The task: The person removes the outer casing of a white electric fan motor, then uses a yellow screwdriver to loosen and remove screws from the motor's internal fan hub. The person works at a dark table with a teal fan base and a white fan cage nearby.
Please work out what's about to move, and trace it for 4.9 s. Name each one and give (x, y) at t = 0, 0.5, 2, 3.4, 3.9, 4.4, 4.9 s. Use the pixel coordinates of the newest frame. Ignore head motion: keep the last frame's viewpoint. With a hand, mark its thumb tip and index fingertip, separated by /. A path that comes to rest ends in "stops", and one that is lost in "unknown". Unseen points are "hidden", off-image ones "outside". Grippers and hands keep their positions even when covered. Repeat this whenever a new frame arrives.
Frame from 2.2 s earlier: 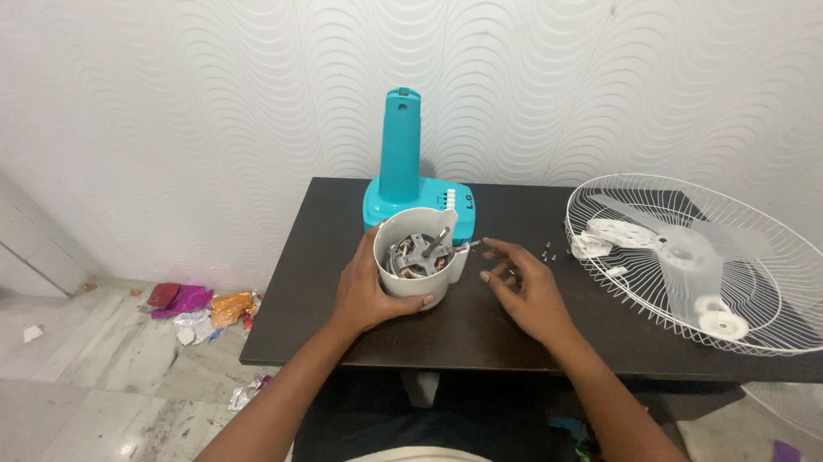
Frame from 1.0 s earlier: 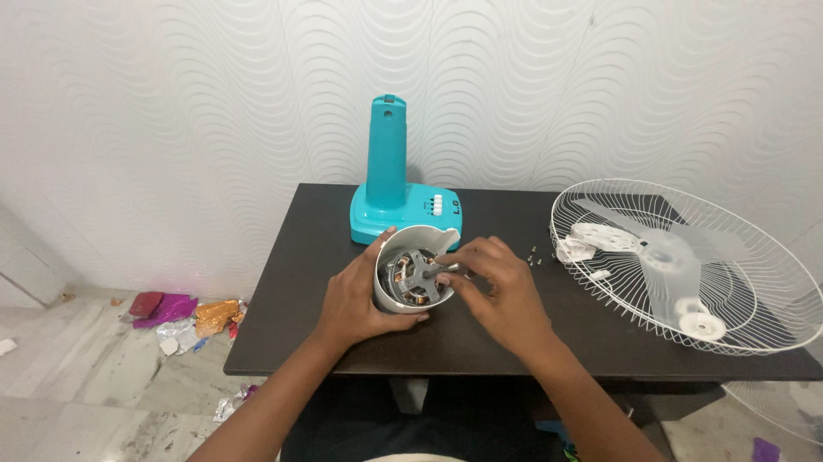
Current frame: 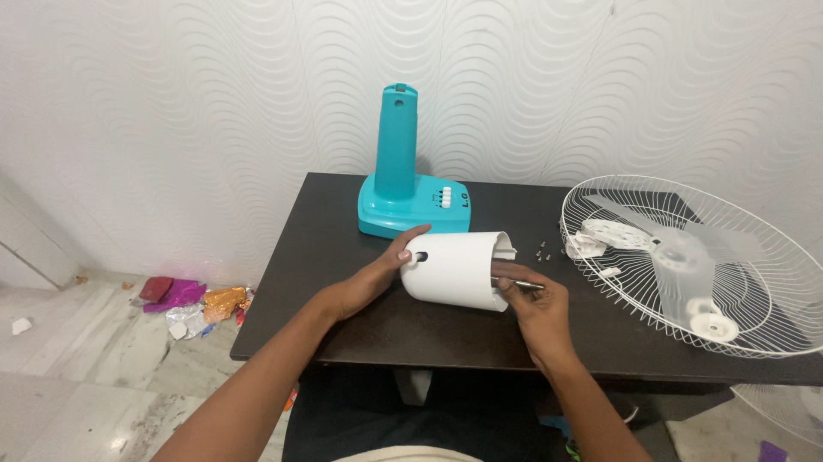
white plastic motor casing: (457, 269) (459, 286) (458, 275) (401, 251) (429, 225) (478, 222) (543, 215)
left hand: (410, 252)/(425, 228) (423, 298)/(430, 234) (433, 293)/(433, 240) (390, 294)/(394, 228) (407, 266)/(426, 188) (463, 267)/(484, 204) (527, 261)/(559, 209)
right hand: (495, 279)/(489, 270) (507, 282)/(506, 275) (514, 266)/(510, 270) (536, 259)/(529, 264) (514, 261)/(512, 263) (512, 276)/(519, 271) (522, 271)/(536, 249)

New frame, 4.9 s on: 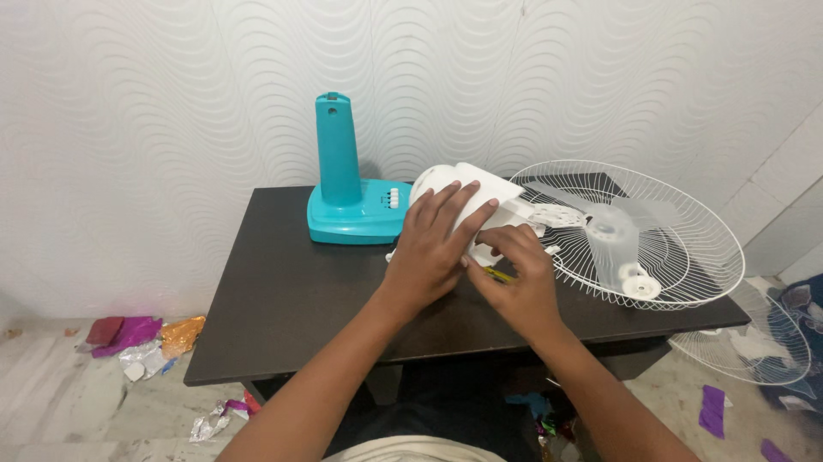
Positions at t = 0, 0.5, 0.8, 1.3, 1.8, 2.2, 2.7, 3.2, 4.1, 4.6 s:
white plastic motor casing: (471, 205) (642, 185) (631, 201) (621, 199) stops
grey metal fan motor with shaft: (437, 264) (436, 259) (434, 258) (431, 257) (432, 260) (422, 275) (421, 287) (388, 286) (350, 279) (355, 265)
round white perforated motor cover: (557, 216) (557, 216) (557, 216) (540, 215) (551, 182) (493, 240) (465, 252) (438, 262) (421, 238) (425, 247)
left hand: (472, 252)/(493, 199) (440, 295)/(442, 230) (422, 289)/(425, 235) (416, 282)/(407, 230) (401, 264)/(393, 236) (409, 274)/(398, 259) (427, 322)/(428, 263) (385, 299)/(386, 259) (341, 256)/(348, 249) (317, 221)/(338, 248)
right hand: (468, 262)/(478, 239) (610, 209)/(619, 211) (609, 236)/(624, 232) (558, 241)/(559, 222) (569, 200)/(576, 194) (516, 245)/(522, 226) (492, 260)/(489, 239) (464, 279)/(459, 263) (428, 237)/(428, 225) (441, 262)/(433, 237)

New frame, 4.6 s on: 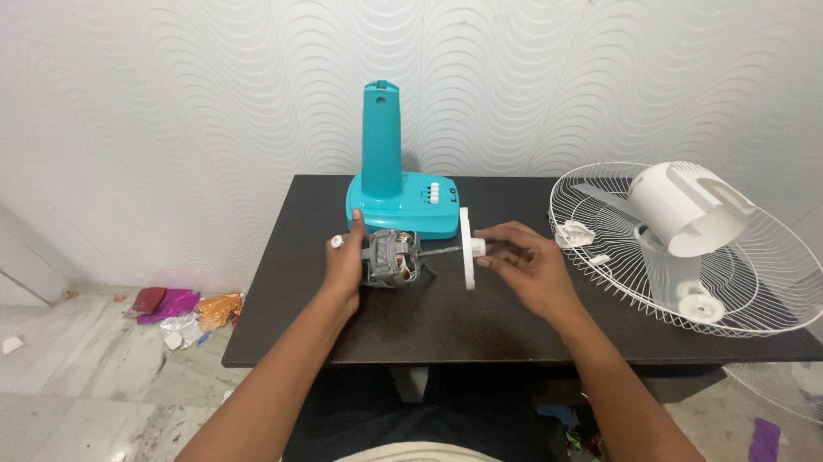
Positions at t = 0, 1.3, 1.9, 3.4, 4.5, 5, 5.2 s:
grey metal fan motor with shaft: (391, 258) (411, 250) (413, 251) (405, 247) (415, 263) stops
round white perforated motor cover: (468, 248) (440, 236) (438, 239) (440, 236) (444, 273) (450, 258) (452, 256)
left hand: (356, 212)/(375, 240) (413, 275)/(406, 233) (414, 285)/(393, 203) (415, 284)/(404, 222) (421, 300)/(416, 234) (427, 291)/(423, 232) (432, 288)/(422, 232)
right hand: (481, 263)/(474, 236) (447, 236)/(444, 220) (443, 239)/(443, 225) (525, 247)/(527, 242) (480, 257)/(468, 257) (483, 225)/(472, 228) (486, 223)/(473, 226)

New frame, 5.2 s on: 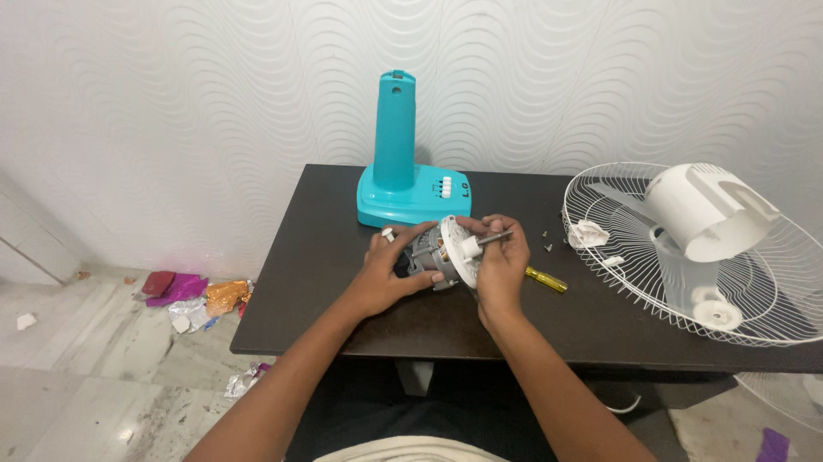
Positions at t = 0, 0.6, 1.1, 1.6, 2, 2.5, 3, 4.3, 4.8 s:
grey metal fan motor with shaft: (430, 255) (438, 263) (446, 251) (443, 244) stops
round white perforated motor cover: (460, 252) (464, 257) (472, 249) (446, 242) stops
left hand: (440, 283)/(431, 226) (452, 288)/(434, 237) (470, 291)/(445, 201) (470, 277)/(415, 189) (471, 277)/(398, 186) (468, 271)/(398, 181) (469, 274)/(402, 183) (471, 286)/(411, 187) (469, 284)/(420, 193)
right hand: (497, 218)/(484, 221) (498, 228)/(485, 232) (507, 213)/(496, 218) (466, 210)/(472, 214) (485, 203)/(485, 193) (453, 253)/(463, 220) (444, 251)/(463, 226) (442, 255)/(465, 237) (443, 257)/(462, 238)

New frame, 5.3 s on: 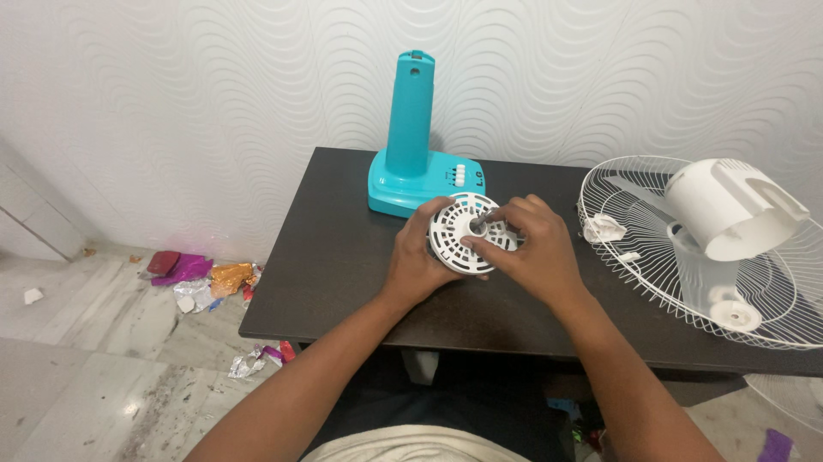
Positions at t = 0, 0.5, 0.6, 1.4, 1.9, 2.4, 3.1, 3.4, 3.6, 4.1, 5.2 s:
small metal screw: hidden hidden hidden hidden hidden (539, 185) (501, 214) (488, 208) (485, 215) (482, 223) (479, 221)
left hand: (486, 274)/(451, 199) (488, 275)/(458, 211) (489, 276)/(458, 209) (485, 273)/(456, 210) (482, 264)/(453, 210) (479, 265)/(452, 210) (480, 267)/(452, 212) (481, 269)/(455, 218) (475, 268)/(465, 224) (477, 270)/(459, 224) (477, 264)/(450, 227)
right hand: (465, 247)/(486, 226) (464, 244)/(484, 219) (462, 244)/(483, 220) (485, 229)/(495, 204) (549, 238)/(530, 232) (544, 183)/(551, 178) (506, 220)/(502, 209) (491, 214)/(489, 204) (493, 222)/(490, 211) (490, 229)/(487, 218) (486, 226)/(480, 215)

